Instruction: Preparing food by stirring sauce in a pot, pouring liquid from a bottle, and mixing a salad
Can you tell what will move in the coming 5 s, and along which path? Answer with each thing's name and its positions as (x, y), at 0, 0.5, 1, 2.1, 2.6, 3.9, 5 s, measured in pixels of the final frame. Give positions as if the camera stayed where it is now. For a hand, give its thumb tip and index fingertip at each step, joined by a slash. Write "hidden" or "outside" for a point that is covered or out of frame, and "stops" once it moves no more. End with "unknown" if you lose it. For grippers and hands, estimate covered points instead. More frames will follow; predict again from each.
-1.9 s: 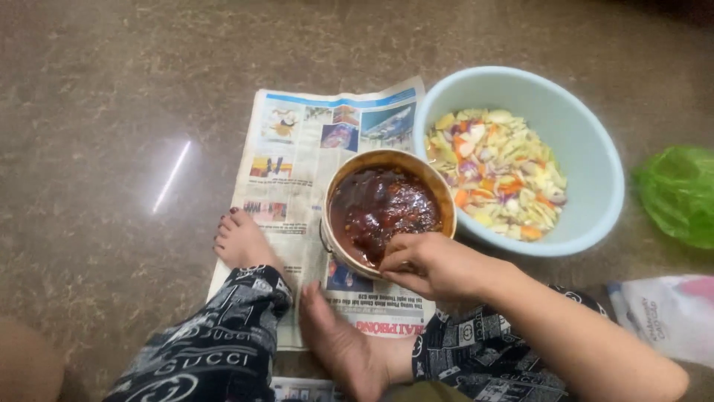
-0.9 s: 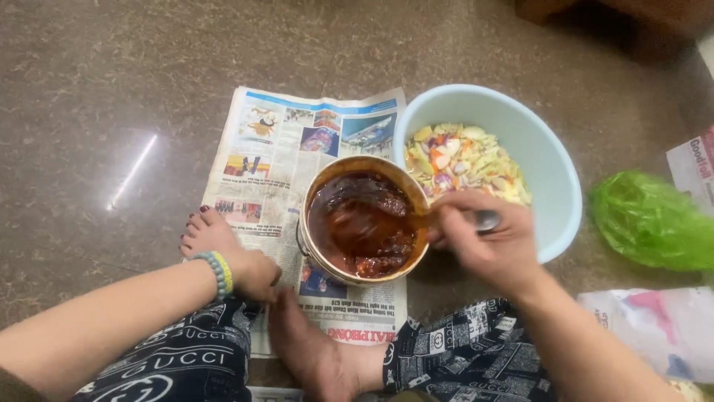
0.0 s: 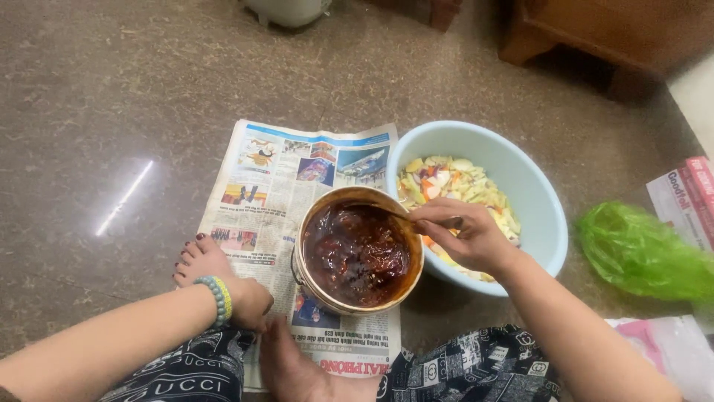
metal spoon: (396, 213) (425, 257) (402, 226) (418, 267) (401, 227) (376, 225) (415, 264)
left hand: (247, 272)/(193, 234) (256, 290)/(200, 248) (264, 311)/(191, 240) (265, 320)/(245, 277) (269, 309)/(190, 249) (273, 307)/(199, 247) (270, 302)/(200, 231)
right hand: (418, 221)/(404, 217) (439, 243)/(427, 245) (420, 246)/(409, 236) (441, 251)/(428, 259) (422, 234)/(415, 232) (403, 233)/(393, 233) (437, 264)/(427, 264)

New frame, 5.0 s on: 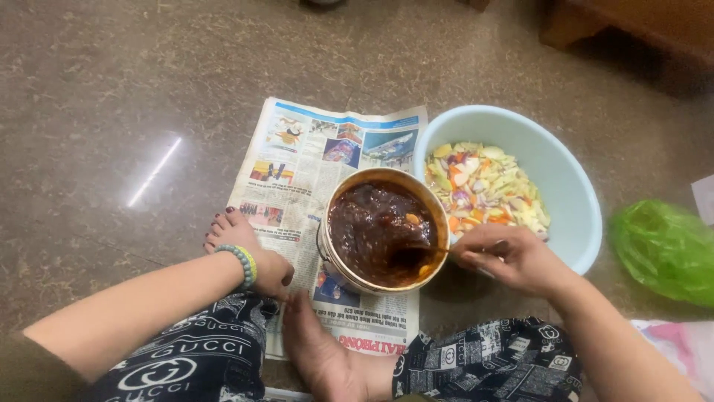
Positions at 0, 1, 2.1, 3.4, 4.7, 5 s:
metal spoon: (442, 250) (428, 232) (425, 217) (453, 218) (415, 226) (420, 200)
left hand: (292, 279)/(227, 206) (292, 258)/(228, 210) (294, 289)/(225, 212) (291, 289)/(224, 215) (287, 260)/(227, 209) (294, 286)/(227, 213)
right hand: (465, 252)/(454, 250) (455, 222)/(445, 232) (444, 232)/(434, 224) (476, 203)/(462, 215) (443, 240)/(431, 236) (444, 213)/(434, 212)

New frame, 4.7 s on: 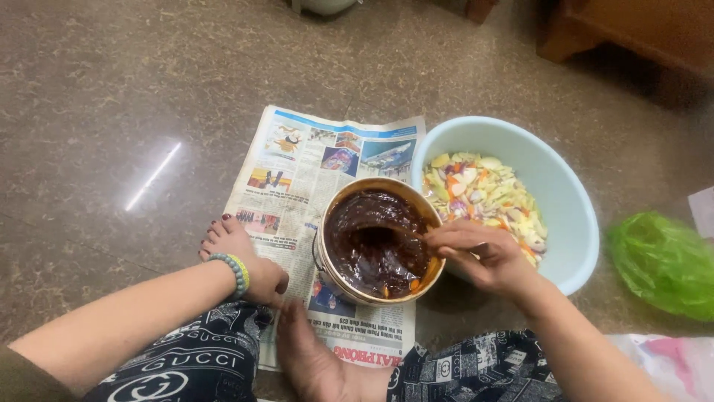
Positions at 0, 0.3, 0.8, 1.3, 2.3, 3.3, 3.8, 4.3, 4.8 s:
metal spoon: (413, 233) (418, 208) (432, 261) (413, 212) (407, 240) (447, 227) (384, 256) (463, 236) (363, 254)
left hand: (284, 266)/(226, 214) (291, 292)/(226, 217) (285, 284)/(224, 216) (290, 296)/(227, 220) stops
right hand: (440, 248)/(428, 244) (442, 222)/(431, 220) (448, 250)/(438, 256) (430, 226)/(421, 220) (418, 248)/(410, 240) (496, 245)/(489, 240) (388, 242)/(382, 242) (548, 226)/(533, 233) (374, 272)/(364, 271)

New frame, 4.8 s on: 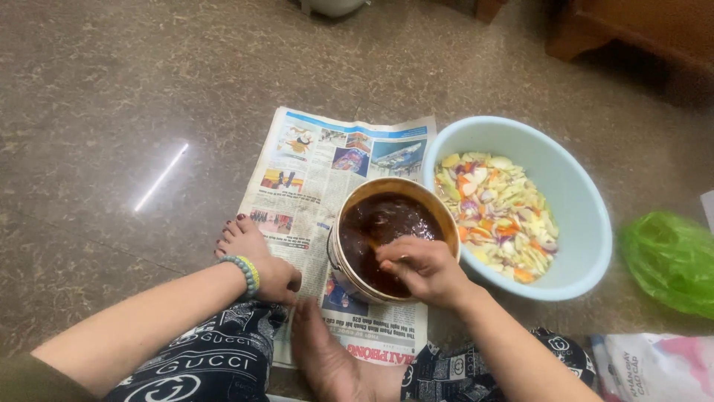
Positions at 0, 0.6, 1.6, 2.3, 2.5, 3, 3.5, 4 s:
metal spoon: (376, 247) (409, 211) (399, 251) (423, 242) (430, 249) (436, 209) (432, 230) (441, 204)
left hand: (303, 285)/(239, 215) (299, 274)/(240, 215) (296, 299)/(286, 261) (303, 291)/(272, 227) (306, 286)/(258, 217) (302, 296)/(284, 249) (301, 296)/(287, 257) (305, 299)/(295, 265)
right hand: (387, 264)/(377, 263) (425, 220)/(417, 218) (424, 263)/(425, 266) (451, 222)/(458, 234) (449, 252)/(450, 250) (482, 224)/(480, 220) (474, 246)/(484, 244) (472, 209)/(482, 218)

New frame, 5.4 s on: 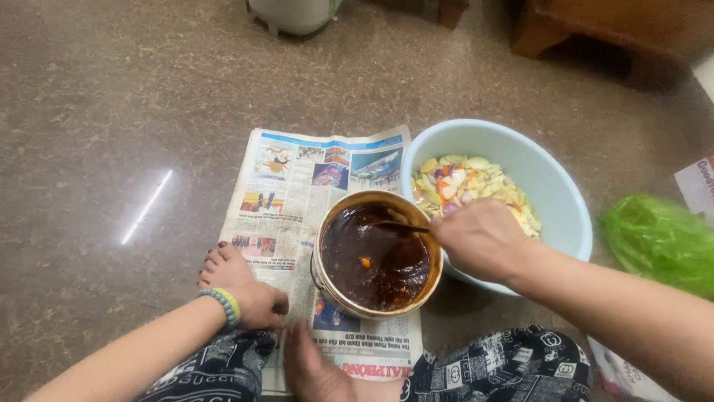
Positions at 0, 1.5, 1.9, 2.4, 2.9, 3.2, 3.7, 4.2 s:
metal spoon: (411, 228) (403, 229) (385, 251) (393, 269) (415, 236) (418, 295) (407, 275) (382, 245)
left hand: (285, 323)/(271, 288) (325, 379)/(325, 364) outside/(126, 401) (192, 376)/(180, 393) (165, 280)/(102, 266) (163, 282)/(79, 272) (158, 285)/(77, 274) (161, 279)/(79, 270)
right hand: (446, 229)/(452, 233) (455, 260)/(456, 260) (416, 251)/(423, 249) (415, 274)/(423, 271) (425, 229)/(437, 233) (429, 284)/(438, 290) (409, 260)/(425, 266) (398, 249)/(405, 251)

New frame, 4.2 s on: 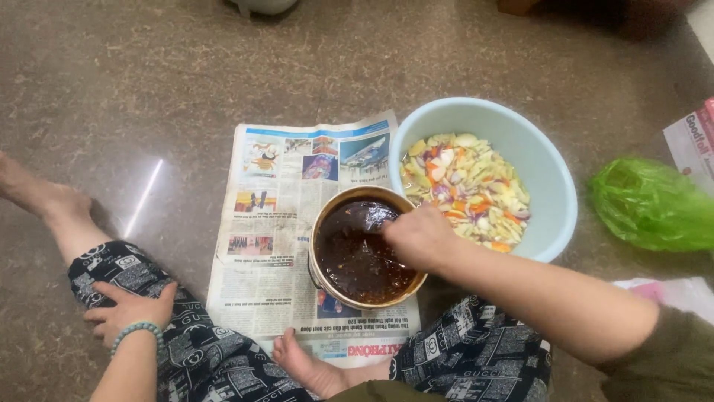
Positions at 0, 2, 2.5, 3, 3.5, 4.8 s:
metal spoon: (379, 229) (391, 285) (391, 285) (391, 285) (395, 261) (411, 252)
light blue basin of sliced vegetables: (483, 185) (483, 185) (480, 177) (515, 162) stops
right hand: (395, 240)/(401, 241) (485, 258)/(476, 249) (509, 247)/(507, 244) (618, 172)/(652, 166) (412, 261)/(411, 251) (415, 257)/(414, 258)

